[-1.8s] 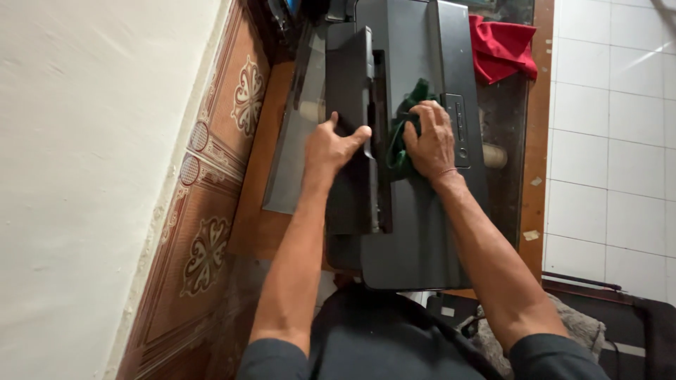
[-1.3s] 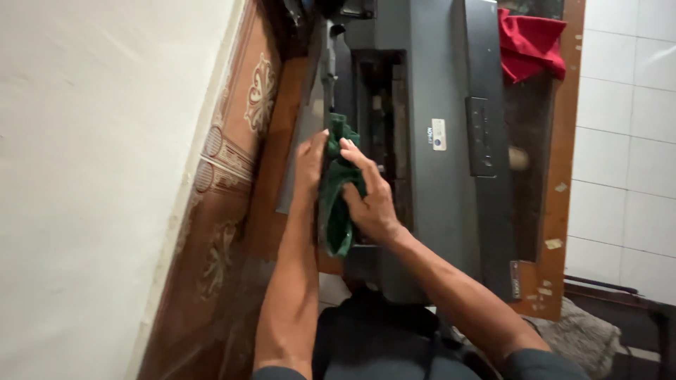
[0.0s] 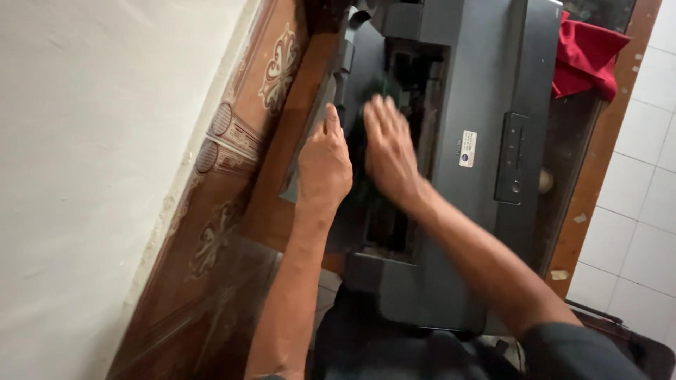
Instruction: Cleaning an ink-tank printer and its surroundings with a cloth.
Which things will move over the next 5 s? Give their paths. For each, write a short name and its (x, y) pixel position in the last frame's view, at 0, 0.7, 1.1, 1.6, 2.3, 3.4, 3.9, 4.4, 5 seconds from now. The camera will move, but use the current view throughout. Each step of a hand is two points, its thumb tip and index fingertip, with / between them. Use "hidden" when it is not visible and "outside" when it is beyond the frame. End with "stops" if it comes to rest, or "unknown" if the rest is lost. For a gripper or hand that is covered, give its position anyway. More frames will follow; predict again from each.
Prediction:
dark green cloth: (370, 132) (404, 69) (399, 145) (409, 163) (372, 219) (392, 200) (364, 197) (383, 109) (358, 88)
black printer paper-feed cover: (340, 127) (331, 118) (323, 119) (321, 125) (326, 136) (324, 136) (326, 134) (328, 131) (315, 132)
left hand: (341, 140)/(329, 104) (351, 142)/(359, 103) (349, 150)/(359, 119) (345, 152)/(356, 125) (360, 154)/(355, 133) (362, 153)/(358, 137) (355, 150)/(354, 134) (347, 148)/(352, 132) (345, 146)/(341, 125)
right hand: (378, 140)/(373, 106) (399, 88)/(401, 64) (379, 175)/(387, 165) (385, 175)/(393, 166) (352, 185)/(355, 189) (391, 160)/(398, 159) (373, 199)/(363, 182) (393, 125)/(386, 95) (388, 93)/(377, 63)

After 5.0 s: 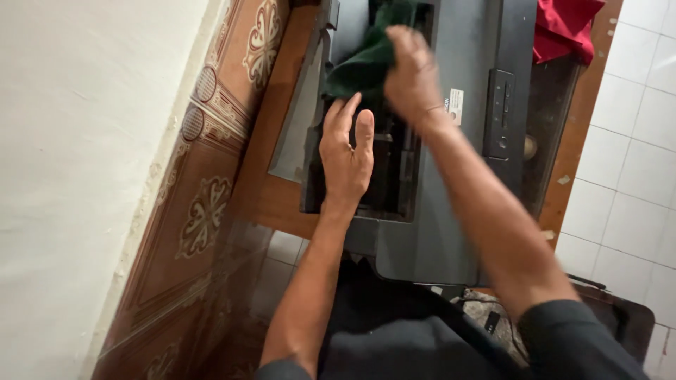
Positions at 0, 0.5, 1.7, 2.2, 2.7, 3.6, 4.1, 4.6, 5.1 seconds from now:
dark green cloth: (370, 61) (404, 20) (416, 66) (395, 89) (393, 110) (407, 52) (393, 103) (402, 113) (399, 161)
left hand: (367, 116)/(358, 97) (363, 119)/(361, 95) (382, 117)/(362, 96) (387, 123)/(367, 101) (393, 127)/(369, 104) (392, 134)/(371, 100) (385, 147)/(365, 105) (374, 159)/(363, 112) (376, 139)/(382, 121)
right hand: (401, 65)/(391, 32) (439, 34)/(421, 11) (397, 110)/(404, 101) (386, 132)/(393, 119) (398, 142)/(398, 125) (427, 41)/(424, 26) (411, 90)/(419, 90) (416, 122)/(419, 115) (394, 175)/(398, 170)

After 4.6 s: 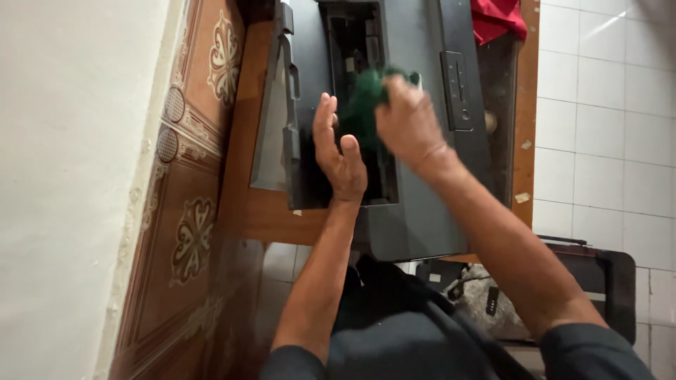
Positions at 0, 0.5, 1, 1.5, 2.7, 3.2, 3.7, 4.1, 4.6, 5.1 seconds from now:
dark green cloth: (370, 97) (375, 145) (406, 99) (418, 91) (398, 47) (405, 89) (389, 175) (367, 208) (383, 214) (400, 211)
black printer paper-feed cover: (309, 100) (312, 103) (303, 94) (347, 98) (314, 104) stops
left hand: (348, 138)/(331, 99) (347, 122)/(351, 106) (335, 105)/(308, 88) (372, 147)/(361, 114) (411, 116)/(372, 80) (394, 129)/(379, 103) (381, 164)/(367, 131) (374, 212)/(367, 179) (384, 217)/(375, 179) (393, 231)/(377, 179)
right hand: (384, 104)/(386, 97) (373, 158)/(376, 153) (405, 114)/(411, 83) (423, 105)/(426, 73) (385, 95)/(384, 56) (396, 120)/(402, 82) (403, 198)/(389, 165) (376, 240)/(362, 213) (387, 255)/(379, 218) (391, 235)/(388, 209)

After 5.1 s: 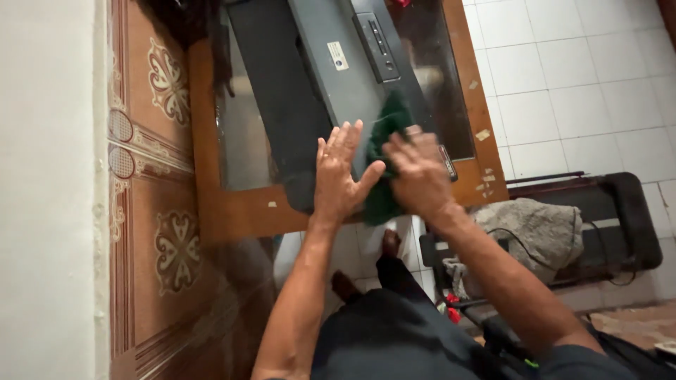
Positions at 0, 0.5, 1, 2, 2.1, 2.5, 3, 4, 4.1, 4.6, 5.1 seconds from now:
dark green cloth: (389, 150) (388, 71) (377, 38) (385, 44) (387, 48) (398, 104) (468, 109) (392, 139) (384, 132) (380, 109) (390, 76)
black Epson printer: (330, 74) (330, 74) (330, 74) (330, 74) (330, 74) (330, 74) (354, 57) (320, 64) (315, 60) (316, 56) (322, 84)
left hand: (384, 165)/(358, 122) (414, 128)/(384, 98) (414, 103)/(384, 70) (360, 56)/(354, 45) (362, 56)/(356, 46) (375, 73)/(361, 59) (369, 85)/(326, 63) (305, 83)/(243, 57) (303, 83)/(243, 56) (299, 75)/(244, 55) (290, 33)/(239, 43)
right hand: (387, 176)/(377, 151) (384, 105)/(392, 67) (381, 76)/(382, 35) (388, 70)/(383, 32) (388, 75)/(385, 36) (402, 97)/(406, 71) (458, 110)/(447, 106) (403, 122)/(391, 124) (390, 116)/(385, 113) (386, 95)/(387, 86) (397, 60)/(393, 57)

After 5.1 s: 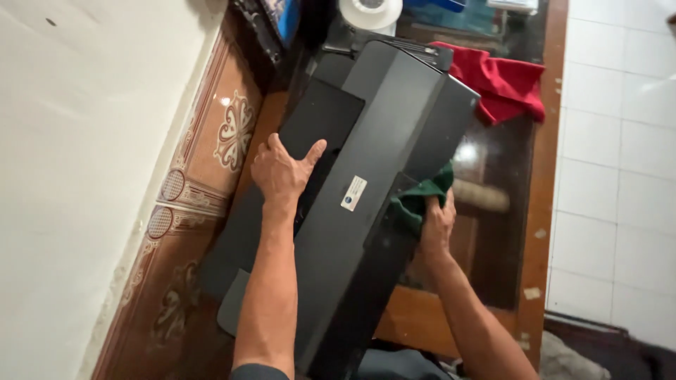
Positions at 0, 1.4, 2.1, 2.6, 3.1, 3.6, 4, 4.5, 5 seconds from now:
dark green cloth: (420, 198) (430, 166) (413, 180) (427, 193) (413, 176) (412, 227) (425, 235) (374, 208) (206, 313)
black Epson printer: (340, 201) (320, 169) stops
left hand: (325, 144)/(274, 135) (341, 123)/(299, 98) (347, 130)/(307, 99) (365, 132)/(314, 96) (354, 127)/(303, 91) (359, 165)/(319, 132) (365, 191)/(326, 154) (319, 239)/(290, 210) (240, 327)/(223, 285)
right hand: (433, 188)/(431, 179) (425, 167)/(408, 156) (411, 171)/(395, 168) (397, 160)/(381, 155) (408, 175)/(392, 171) (401, 229)/(380, 220) (402, 253)/(395, 231) (380, 215)/(374, 186) (248, 331)/(229, 303)

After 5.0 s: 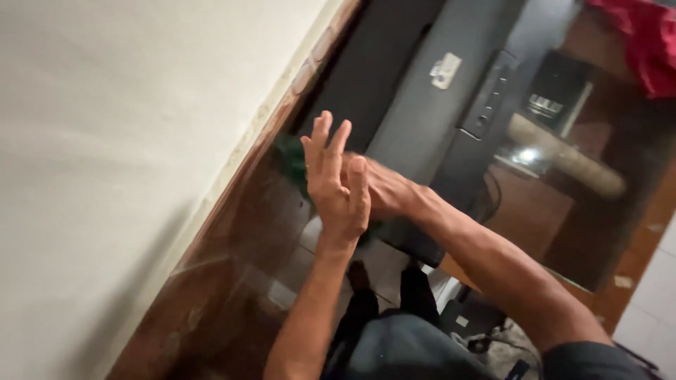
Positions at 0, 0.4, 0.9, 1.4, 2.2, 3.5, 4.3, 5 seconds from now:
dark green cloth: (298, 164) (399, 139) (473, 151) (530, 84) (509, 65) (559, 133) (558, 139) (568, 135)
left hand: (360, 159)/(342, 123) (477, 176)/(460, 137) (526, 217)/(518, 184) (540, 153)/(522, 122) (550, 157)/(524, 116) (577, 190)/(567, 156) (577, 192)/(567, 159) (588, 184)/(570, 150)
right hand: (334, 192)/(319, 164) (413, 193)/(417, 157) (466, 176)/(481, 147) (499, 121)/(502, 93) (507, 83)/(510, 60) (540, 169)/(543, 150) (546, 173)/(544, 156) (548, 176)/(550, 152)

